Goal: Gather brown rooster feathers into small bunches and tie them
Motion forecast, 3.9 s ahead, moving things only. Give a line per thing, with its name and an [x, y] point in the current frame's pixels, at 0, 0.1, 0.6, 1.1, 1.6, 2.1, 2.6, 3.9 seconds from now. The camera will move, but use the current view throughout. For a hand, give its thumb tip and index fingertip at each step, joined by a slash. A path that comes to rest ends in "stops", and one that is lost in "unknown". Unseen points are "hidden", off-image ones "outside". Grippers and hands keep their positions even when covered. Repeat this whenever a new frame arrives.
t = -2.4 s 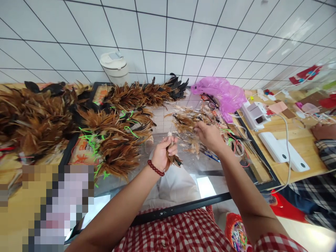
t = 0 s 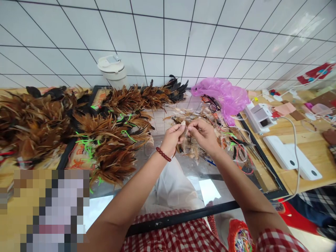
small bunch of brown feathers: [181, 140] [180, 136] [175, 135] [162, 130] [163, 131] [164, 132] [165, 133] [171, 133]
left hand: [189, 125]/[186, 131] [189, 120]/[186, 126] [184, 122]/[183, 127] [160, 115]/[161, 117] [162, 117]/[162, 118] [165, 117]/[164, 119] [166, 116]/[165, 120] [173, 118]/[173, 124]
right hand: [189, 127]/[188, 132] [188, 119]/[188, 123] [182, 118]/[181, 122] [213, 116]/[215, 114] [202, 132]/[198, 131] [197, 129]/[191, 128] [203, 117]/[201, 118] [182, 124]/[184, 127]

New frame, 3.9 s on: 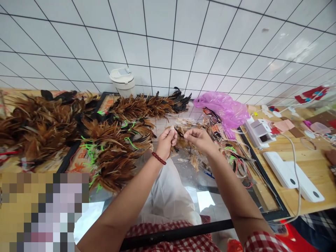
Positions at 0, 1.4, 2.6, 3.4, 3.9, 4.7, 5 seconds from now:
left hand: [176, 129]/[175, 134] [184, 138]/[182, 143] [172, 129]/[171, 133] [182, 136]/[181, 140] [184, 137]/[184, 140] [177, 133]/[176, 136] [177, 133]/[177, 136]
right hand: [184, 135]/[186, 138] [182, 136]/[180, 131] [193, 137]/[186, 137] [193, 131]/[190, 131] [187, 136]/[185, 140] [189, 139]/[190, 140] [198, 132]/[200, 136]

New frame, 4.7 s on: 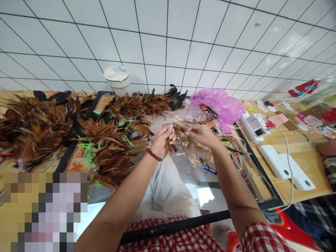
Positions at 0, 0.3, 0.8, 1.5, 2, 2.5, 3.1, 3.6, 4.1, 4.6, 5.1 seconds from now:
left hand: [174, 129]/[173, 132] [174, 129]/[174, 132] [179, 132]/[178, 135] [177, 132]/[176, 136] [173, 127]/[172, 132] [176, 129]/[173, 132] [179, 131]/[178, 135] [181, 133]/[180, 139] [170, 127]/[171, 131] [174, 129]/[174, 134] [171, 127]/[171, 131]
right hand: [186, 135]/[187, 136] [194, 128]/[196, 131] [186, 131]/[188, 132] [191, 131]/[185, 131] [186, 131]/[184, 132] [175, 134]/[181, 132] [179, 133]/[177, 126] [186, 126]/[188, 129] [190, 139]/[190, 141] [179, 139]/[182, 141] [183, 141]/[185, 141]

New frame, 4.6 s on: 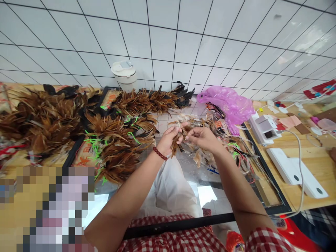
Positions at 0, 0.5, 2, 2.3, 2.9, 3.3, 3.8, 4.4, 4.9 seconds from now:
left hand: [181, 128]/[180, 132] [178, 126]/[177, 130] [180, 127]/[180, 132] [177, 126]/[177, 129] [182, 130]/[181, 132] [185, 132]/[184, 135] [188, 132]/[188, 136] [182, 129]/[182, 134] [181, 127]/[181, 132]
right hand: [186, 138]/[188, 140] [190, 141]/[191, 140] [193, 129]/[191, 128] [195, 135]/[196, 136] [190, 138]/[186, 139] [187, 132]/[186, 132] [188, 131]/[188, 135] [216, 131]/[213, 133] [208, 134]/[208, 130]

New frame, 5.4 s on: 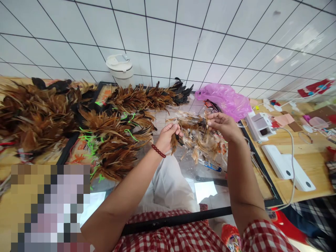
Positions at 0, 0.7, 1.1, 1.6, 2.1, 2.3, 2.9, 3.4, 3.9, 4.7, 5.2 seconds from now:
small bunch of brown feathers: [175, 139] [176, 139] [175, 140] [175, 140] [175, 140] [174, 136] [174, 138] [177, 141] [178, 144] [177, 146] [180, 144]
left hand: [179, 124]/[178, 129] [179, 124]/[178, 129] [180, 125]/[178, 130] [181, 126]/[181, 128] [179, 124]/[179, 126] [174, 120]/[173, 125] [176, 122]/[174, 128] [184, 127]/[181, 131] [188, 130]/[187, 134] [188, 134]/[186, 137] [189, 132]/[187, 136]
right hand: [207, 124]/[208, 119] [194, 133]/[187, 134] [195, 126]/[195, 129] [182, 133]/[186, 138] [179, 137]/[182, 137] [182, 137]/[183, 131] [183, 143]/[185, 136] [186, 129]/[187, 131] [188, 129]/[187, 132] [186, 136]/[181, 132] [186, 126]/[184, 129]

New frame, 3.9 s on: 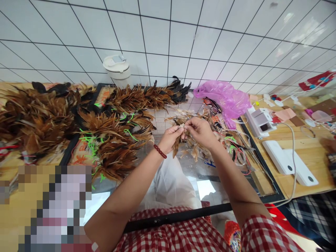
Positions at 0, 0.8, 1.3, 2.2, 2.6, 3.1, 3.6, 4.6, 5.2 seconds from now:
left hand: [186, 128]/[186, 132] [186, 132]/[185, 135] [188, 130]/[186, 134] [184, 129]/[180, 133] [184, 128]/[181, 134] [176, 123]/[174, 129] stops
right hand: [186, 127]/[186, 130] [184, 134]/[179, 130] [184, 124]/[182, 127] [183, 127]/[177, 122] [187, 125]/[185, 126] [198, 132]/[195, 134] [201, 132]/[202, 133] [203, 140]/[202, 142] [201, 130]/[201, 132]

